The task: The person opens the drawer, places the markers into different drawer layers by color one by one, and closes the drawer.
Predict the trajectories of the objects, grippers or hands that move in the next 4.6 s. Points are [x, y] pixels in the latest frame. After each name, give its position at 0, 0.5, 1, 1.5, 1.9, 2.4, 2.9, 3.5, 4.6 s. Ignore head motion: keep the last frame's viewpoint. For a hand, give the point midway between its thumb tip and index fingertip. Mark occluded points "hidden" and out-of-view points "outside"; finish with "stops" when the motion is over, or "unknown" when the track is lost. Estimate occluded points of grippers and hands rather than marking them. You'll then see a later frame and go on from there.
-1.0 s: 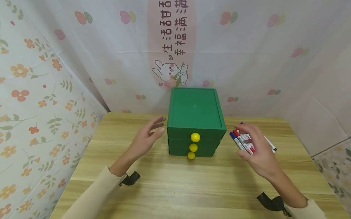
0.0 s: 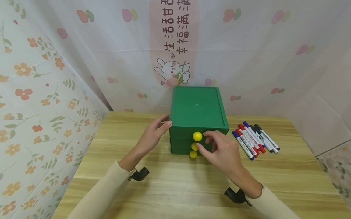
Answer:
green top drawer with yellow knob: [198, 133] [198, 133] [198, 133] [198, 133] [198, 135] [198, 137] [198, 140] [199, 145] [199, 151]
right hand: [202, 142] [201, 140] [200, 139] [200, 140] [201, 143] [200, 148] [200, 154] [200, 165] [201, 178]

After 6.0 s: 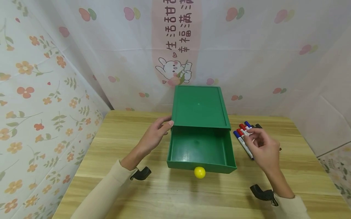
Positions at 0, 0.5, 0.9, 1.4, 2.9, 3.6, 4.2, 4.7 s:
white marker with blue cap: [244, 145] [244, 145] [244, 145] [244, 144] [244, 145] [246, 139] [249, 133] [255, 127]
right hand: [249, 136] [255, 143] [262, 142] [255, 148] [249, 149] [254, 143] [259, 137] [264, 132]

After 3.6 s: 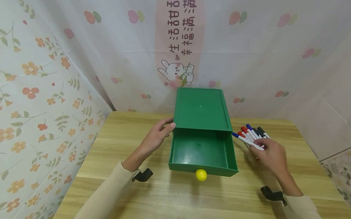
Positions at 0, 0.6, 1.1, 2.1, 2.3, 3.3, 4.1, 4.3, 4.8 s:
white marker with blue cap: [248, 142] [251, 136] [257, 130] [233, 132] [227, 134] [199, 137] [194, 144] [193, 146] [191, 148]
right hand: [255, 146] [260, 140] [266, 135] [244, 136] [238, 138] [203, 139] [202, 147] [203, 151] [202, 155]

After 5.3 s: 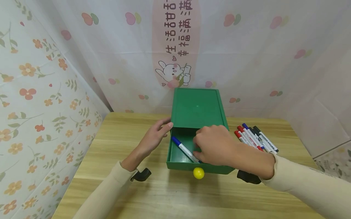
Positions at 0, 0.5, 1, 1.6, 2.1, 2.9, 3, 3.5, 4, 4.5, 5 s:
white marker with blue cap: [253, 136] [253, 136] [253, 136] [253, 136] [253, 136] [252, 136] [252, 136] [253, 135] [253, 133] [253, 130] [250, 126]
right hand: [200, 153] [219, 134] [245, 124] [257, 133] [263, 141] [262, 144] [262, 145] [261, 145] [261, 143] [260, 140] [259, 136]

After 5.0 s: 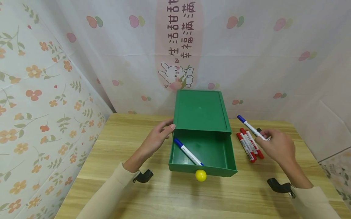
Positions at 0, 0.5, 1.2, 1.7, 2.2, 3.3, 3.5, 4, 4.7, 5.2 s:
white marker with blue cap: [253, 129] [249, 127] [240, 125] [221, 133] [209, 140] [199, 144] [198, 146] [195, 148] [193, 150] [193, 150]
right hand: [262, 138] [260, 136] [253, 133] [237, 140] [223, 144] [209, 147] [209, 150] [208, 153] [208, 150] [212, 149]

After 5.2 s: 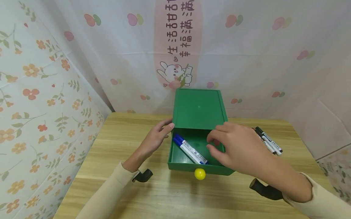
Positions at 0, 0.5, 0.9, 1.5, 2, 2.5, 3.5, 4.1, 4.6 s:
green top drawer with yellow knob: [201, 153] [201, 153] [200, 152] [201, 152] [201, 147] [200, 139] [200, 135] stops
right hand: [211, 148] [203, 173] [206, 181] [206, 180] [206, 169] [206, 149] [206, 146] [201, 152] [199, 152]

